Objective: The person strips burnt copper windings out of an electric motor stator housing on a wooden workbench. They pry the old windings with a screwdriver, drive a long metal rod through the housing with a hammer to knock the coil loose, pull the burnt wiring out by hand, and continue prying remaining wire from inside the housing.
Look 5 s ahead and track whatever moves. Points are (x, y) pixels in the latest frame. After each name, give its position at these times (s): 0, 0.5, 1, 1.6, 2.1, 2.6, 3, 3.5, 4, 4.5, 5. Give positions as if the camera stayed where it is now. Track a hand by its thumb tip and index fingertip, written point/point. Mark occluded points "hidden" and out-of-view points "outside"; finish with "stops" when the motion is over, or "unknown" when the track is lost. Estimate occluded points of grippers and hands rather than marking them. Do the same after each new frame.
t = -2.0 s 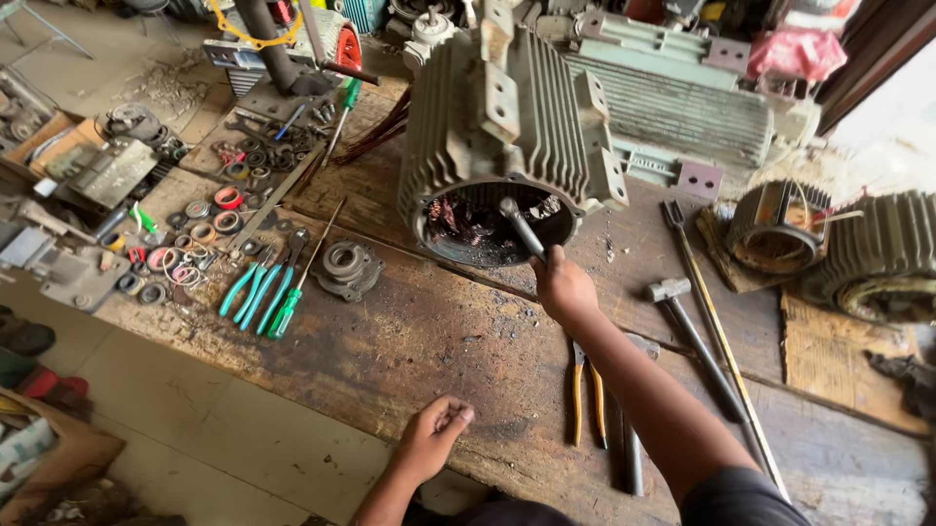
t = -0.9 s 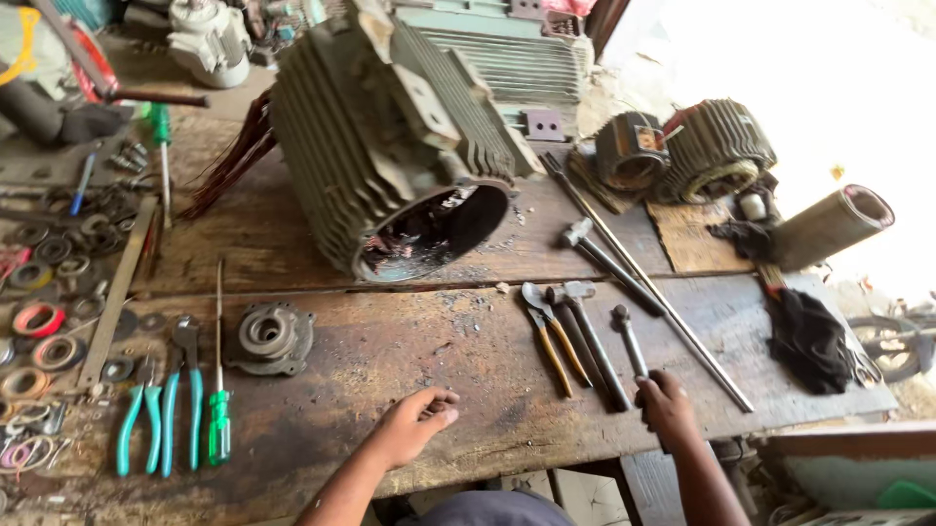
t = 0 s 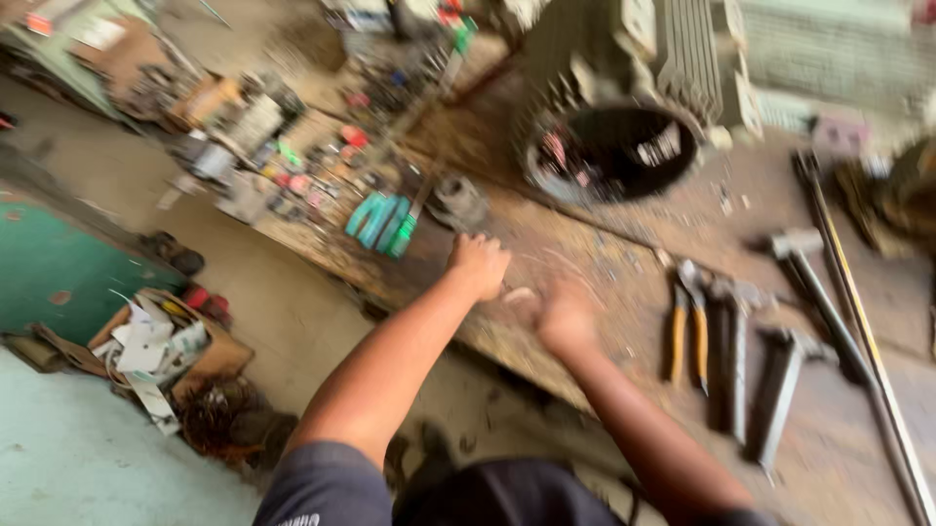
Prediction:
left hand: (497, 278)/(500, 263) (358, 285)/(354, 266) (196, 250)/(199, 242) (106, 151)/(95, 121) (173, 145)/(185, 135) (274, 50)/(292, 52) outside outside (596, 1)/(593, 8) (661, 39)/(653, 43) (643, 59)/(638, 65)
right hand: (514, 306)/(527, 286) (305, 348)/(292, 300) (349, 358)/(374, 343) (280, 297)/(305, 293) (250, 227)/(277, 233) (281, 64)/(305, 71) outside outside outside (478, 88)/(465, 97) (467, 100)/(452, 109)

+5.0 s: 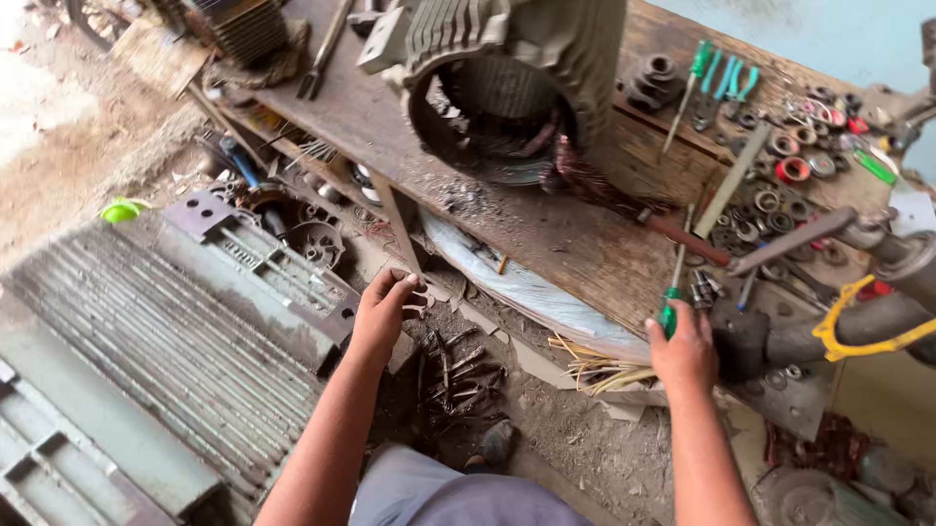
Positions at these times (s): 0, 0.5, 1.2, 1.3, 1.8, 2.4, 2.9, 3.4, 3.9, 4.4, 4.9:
burnt copper coil bundle: hidden hidden hidden hidden (484, 401) (471, 396) (543, 460) outside outside hidden hidden
burnt copper coil loop: hidden hidden (443, 364) (443, 364) (445, 365) (450, 355) (516, 394) outside outside hidden hidden
thin burnt copper coil: hidden hidden hidden hidden (493, 429) (493, 429) (493, 429) (493, 429) (493, 429) (493, 429) (472, 430)
left hand: (409, 278)/(414, 283) (480, 344)/(478, 344) (425, 501)/(417, 504) (440, 438)/(433, 439) (444, 381)/(421, 378) (424, 372)/(421, 365) (490, 408)/(494, 403) outside (525, 469)/(531, 447) (446, 398)/(439, 390) (427, 392)/(436, 369)
right hand: (650, 324)/(673, 304) (555, 399)/(566, 389) outside (445, 509)/(452, 505) (471, 393)/(494, 398) (468, 404)/(481, 398) (521, 498)/(538, 485) outside outside (466, 441)/(485, 438) (467, 424)/(462, 412)

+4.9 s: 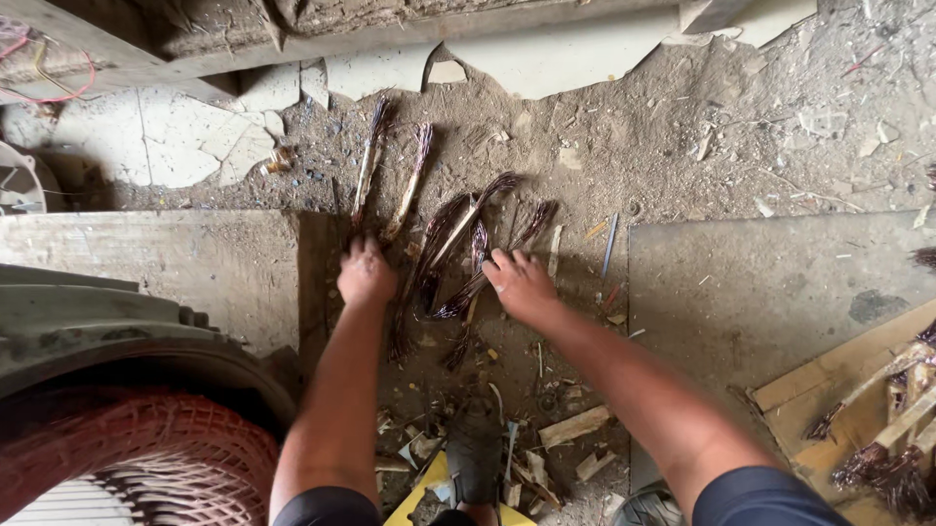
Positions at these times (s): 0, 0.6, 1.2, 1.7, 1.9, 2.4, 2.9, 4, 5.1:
V-shaped burnt copper coil: (385, 197) (369, 183) (582, 285) (879, 404) (900, 407) hidden hidden hidden hidden
thin burnt copper coil: (494, 270) (485, 239) outside outside outside hidden hidden hidden hidden
U-shaped burnt copper coil: (436, 263) (436, 263) (436, 263) (436, 263) (436, 263) (436, 263) (450, 257) (656, 134) outside
left hand: (383, 268)/(369, 224) (356, 250)/(338, 229) (596, 255)/(580, 254) outside outside (441, 255)/(416, 239) (426, 292)/(400, 278) (611, 265)/(593, 229) (655, 361)/(636, 303)
right hand: (481, 265)/(460, 255) (519, 257)/(500, 249) (919, 450)/outside (903, 479)/outside outside (716, 368)/(729, 325) (464, 306)/(492, 286) (680, 264)/(687, 241) outside

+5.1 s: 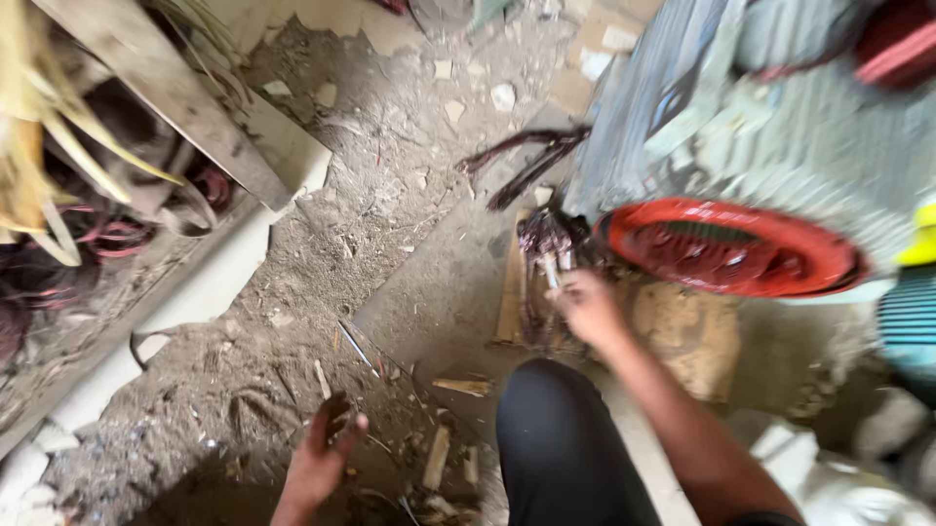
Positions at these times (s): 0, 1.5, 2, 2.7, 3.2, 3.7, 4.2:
right hand: (546, 292)/(550, 284) outside outside unknown

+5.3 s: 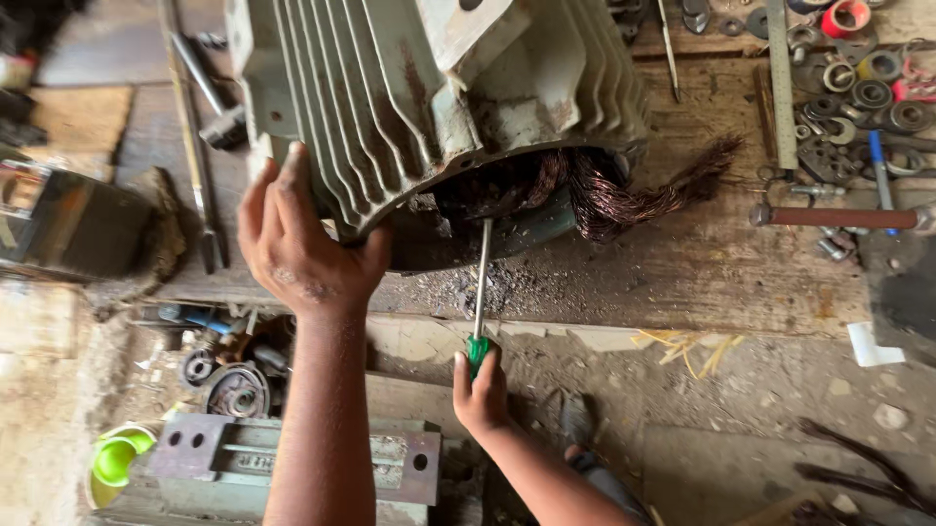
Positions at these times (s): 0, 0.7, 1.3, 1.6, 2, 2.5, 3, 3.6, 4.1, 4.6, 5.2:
large green-handled screwdriver: (481, 304) (511, 260) (548, 229) (542, 232) (546, 228) (555, 208) (524, 229) (553, 247) (713, 240) (649, 222) (649, 222)
left hand: (378, 204)/(300, 151) (393, 189)/(307, 131) (417, 194)/(328, 125) (422, 182)/(325, 118) (423, 180)/(326, 113) (409, 183)/(298, 115) (408, 187)/(312, 116) (405, 190)/(317, 121) (429, 263)/(334, 226) outside outside
right hand: (471, 350)/(486, 338) (494, 307)/(512, 314) (543, 302)/(560, 287) (540, 290)/(561, 279) (544, 285)/(567, 269) (544, 274)/(542, 225) (513, 265)/(524, 221) (565, 315)/(577, 266) (739, 319)/(754, 275) outside outside

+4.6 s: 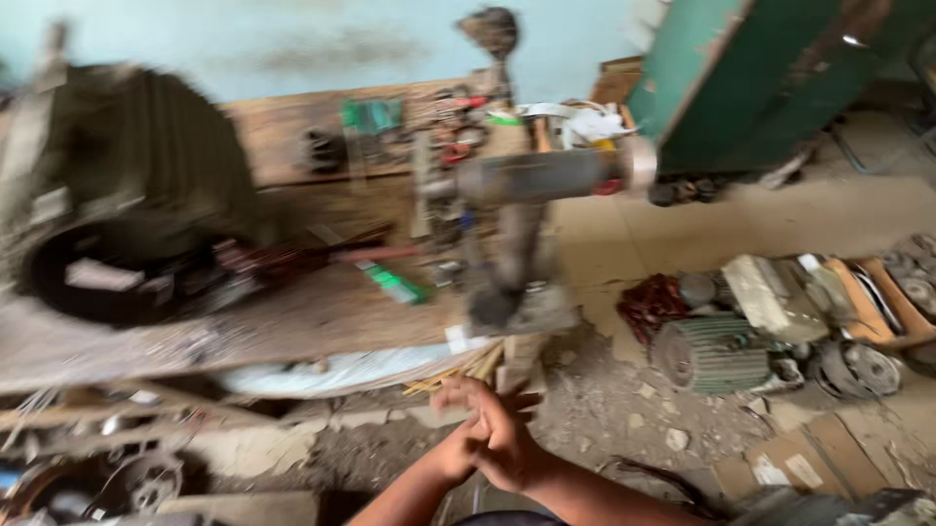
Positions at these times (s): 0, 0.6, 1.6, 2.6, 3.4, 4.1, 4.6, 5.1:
long forked metal rod: outside outside outside outside outside outside outside (27, 191)
left hand: (491, 409)/(522, 386) (706, 196)/(745, 206) (591, 37)/(601, 51) outside (237, 31)/(204, 44) (170, 147)/(180, 151) (213, 119)/(219, 130) (212, 113)/(216, 125)
right hand: (486, 436)/(461, 378) (798, 211)/(778, 213) (632, 111)/(635, 105) outside (209, 29)/(165, 24) (34, 157)/outside outside (41, 155)/(45, 164)

